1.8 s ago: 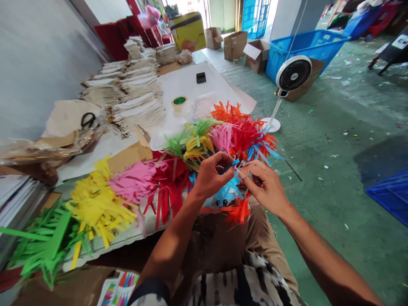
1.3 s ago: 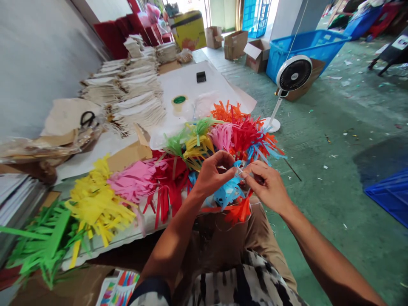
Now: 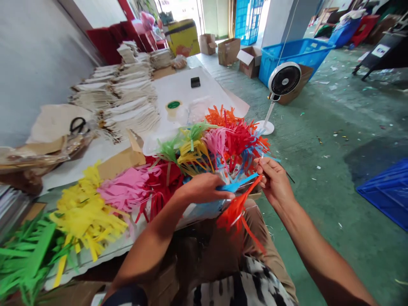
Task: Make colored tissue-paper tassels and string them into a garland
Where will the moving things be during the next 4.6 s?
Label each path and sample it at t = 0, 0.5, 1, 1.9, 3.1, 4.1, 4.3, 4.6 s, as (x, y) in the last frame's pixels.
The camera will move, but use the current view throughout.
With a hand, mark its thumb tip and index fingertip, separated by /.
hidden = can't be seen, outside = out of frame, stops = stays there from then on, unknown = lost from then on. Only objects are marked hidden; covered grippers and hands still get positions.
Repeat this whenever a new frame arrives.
blue paper tassel: (231, 187) (223, 186) (219, 183) (223, 197) (220, 202) (224, 205) (223, 205) (228, 210)
red paper tassel: (240, 139) (241, 138) (239, 139) (230, 179) (230, 186) (232, 194) (235, 192) (237, 187)
left hand: (236, 192)/(219, 196) (242, 160)/(239, 164) (234, 130)/(238, 126) (241, 168)/(242, 165) (240, 167)/(235, 172) (238, 164)/(239, 164) (242, 166)/(242, 162) (249, 190)/(247, 188)
right hand: (258, 160)/(254, 162) (252, 162)/(248, 166) (252, 164)/(249, 169) (245, 163)/(242, 163) (241, 169)/(241, 176) (242, 168)/(241, 173) (245, 166)/(244, 171) (249, 160)/(249, 164)

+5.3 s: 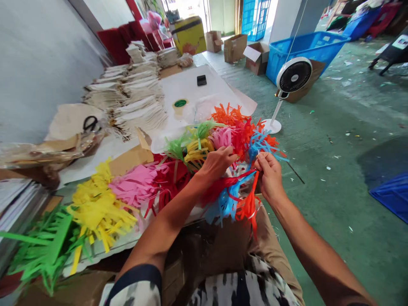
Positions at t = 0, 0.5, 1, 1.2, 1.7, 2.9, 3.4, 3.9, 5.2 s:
tassel garland on white string: (239, 200) (238, 201) (238, 201) (239, 201) (243, 205) (236, 205) (238, 204) (240, 204) (229, 200)
blue paper tassel: (224, 204) (225, 206) (225, 207) (224, 208) (219, 210) (223, 213) (225, 214) (225, 213) (233, 210)
red paper tassel: (217, 189) (211, 190) (212, 191) (213, 190) (213, 202) (208, 203) (211, 204) (212, 205) (208, 213)
pink paper tassel: (222, 139) (220, 131) (233, 134) (224, 134) (237, 184) (230, 184) (234, 185) (235, 185) (220, 190)
left hand: (232, 159)/(234, 165) (215, 119)/(214, 118) (211, 105)/(212, 107) (199, 106)/(202, 103) (246, 171)/(248, 154) (237, 159)/(231, 168) (243, 164)/(236, 171) (246, 164)/(244, 164) (223, 169)/(212, 179)
right hand: (259, 153)/(259, 162) (259, 157)/(259, 164) (262, 158)/(262, 164) (264, 158)/(264, 164) (249, 161)/(247, 163) (242, 167)/(241, 176) (244, 166)/(243, 175) (246, 168)/(247, 177) (247, 154)/(248, 159)

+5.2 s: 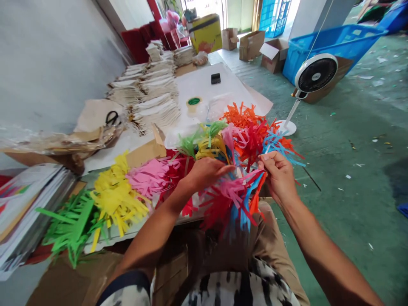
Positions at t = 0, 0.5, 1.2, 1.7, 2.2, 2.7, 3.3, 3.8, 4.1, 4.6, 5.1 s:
tassel garland on white string: (239, 200) (235, 201) (237, 201) (235, 203) (236, 202) (237, 200) (247, 199) (250, 201) stops
blue paper tassel: (242, 211) (242, 205) (242, 207) (240, 209) (240, 209) (238, 207) (247, 204) (251, 208) stops
red paper tassel: (217, 211) (214, 212) (215, 213) (215, 215) (219, 215) (224, 213) (232, 203) (236, 205) (235, 206) (233, 208) (231, 211)
pink paper tassel: (231, 189) (226, 191) (225, 193) (222, 194) (222, 192) (220, 188) (235, 182) (236, 191) (236, 195) (236, 199) (237, 199)
yellow paper tassel: (210, 148) (217, 158) (218, 134) (226, 144) (218, 145) (208, 143) (226, 179) (236, 180) (232, 182) (232, 186) (232, 186)
left hand: (234, 168)/(222, 178) (231, 146)/(231, 148) (215, 111)/(216, 111) (230, 124)/(226, 124) (218, 120)/(216, 122) (199, 115)/(203, 115) (249, 168)/(240, 168) (257, 171)/(249, 172) (255, 170)/(246, 169) (255, 173)/(247, 173) (257, 172)/(249, 172)
right hand: (261, 155)/(262, 160) (244, 160)/(246, 165) (243, 162)/(245, 167) (232, 160)/(235, 165) (232, 159)/(234, 164) (223, 152)/(226, 158) (257, 153)/(256, 156) (256, 167)/(255, 168) (256, 167)/(255, 169) (255, 165)/(254, 168) (256, 164)/(255, 167)

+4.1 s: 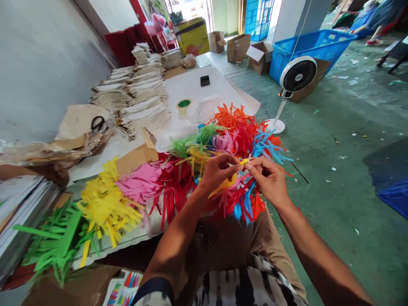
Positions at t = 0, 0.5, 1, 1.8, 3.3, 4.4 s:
yellow paper tassel: (226, 181) (225, 185) (225, 185) (223, 184) (220, 187) (218, 190)
green paper tassel: (206, 135) (206, 135) (206, 135) (206, 135) (205, 135) (220, 153)
left hand: (246, 168)/(238, 167) (246, 170)/(240, 171) (248, 169)/(241, 170) (247, 170)/(235, 168) (206, 149)/(203, 143) (209, 157)/(213, 157)
right hand: (247, 165)/(246, 167) (246, 163)/(245, 165) (247, 162)/(246, 165) (243, 173)/(243, 177) (245, 164)/(243, 167) (241, 174)/(238, 177)

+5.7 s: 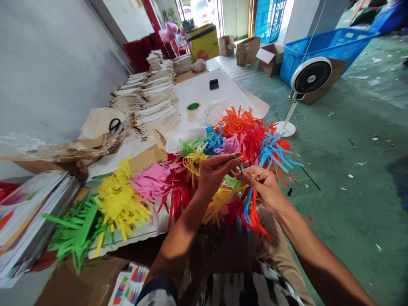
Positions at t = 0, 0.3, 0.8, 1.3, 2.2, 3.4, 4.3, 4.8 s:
yellow paper tassel: (219, 202) (219, 203) (219, 203) (218, 203) (217, 203) (219, 203) (220, 208) (218, 214)
green paper tassel: (232, 179) (232, 179) (231, 179) (231, 179) (229, 177) (232, 171) (234, 184) (232, 188)
left hand: (241, 160)/(239, 155) (241, 160)/(239, 157) (238, 159)/(236, 154) (238, 159)/(236, 155) (237, 164)/(233, 160) (244, 166)/(240, 166) (246, 162)/(245, 166) (242, 163)/(240, 166)
right hand: (242, 177)/(242, 180) (243, 175)/(241, 179) (239, 176)/(241, 179) (240, 175)/(242, 178) (234, 179)/(237, 179) (243, 169)/(243, 173) (245, 166)/(244, 163) (240, 172)/(239, 174)

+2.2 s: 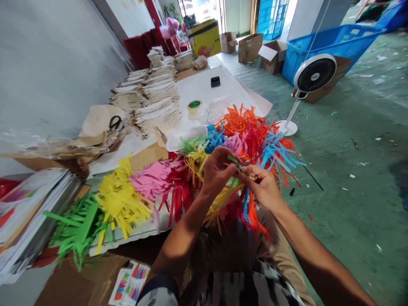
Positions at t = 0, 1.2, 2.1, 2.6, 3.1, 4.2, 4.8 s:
tassel garland on white string: (241, 207) (241, 204) (240, 206) (239, 206) (255, 203) (281, 217) (281, 212)
blue paper tassel: (245, 209) (248, 209) (248, 209) (248, 209) (261, 209) (297, 222) (298, 217)
pink paper tassel: hidden hidden hidden hidden (246, 213) (277, 229) (279, 224)
yellow paper tassel: (218, 203) (221, 203) (221, 208) (219, 214) (233, 219) (261, 224) (263, 221)
green paper tassel: (231, 177) (234, 170) (236, 184) (233, 188) (249, 192) (267, 205) (268, 202)
left hand: (239, 164)/(235, 159) (246, 165)/(243, 166) (249, 162)/(247, 165) (244, 162)/(242, 166) (244, 201)/(240, 194) (267, 159)/(278, 157) (266, 160)/(269, 162)
right hand: (236, 178)/(239, 179) (245, 168)/(245, 172) (248, 166)/(246, 162) (242, 171)/(241, 173) (276, 165)/(274, 171) (325, 184)/(319, 190) (319, 180)/(312, 184)

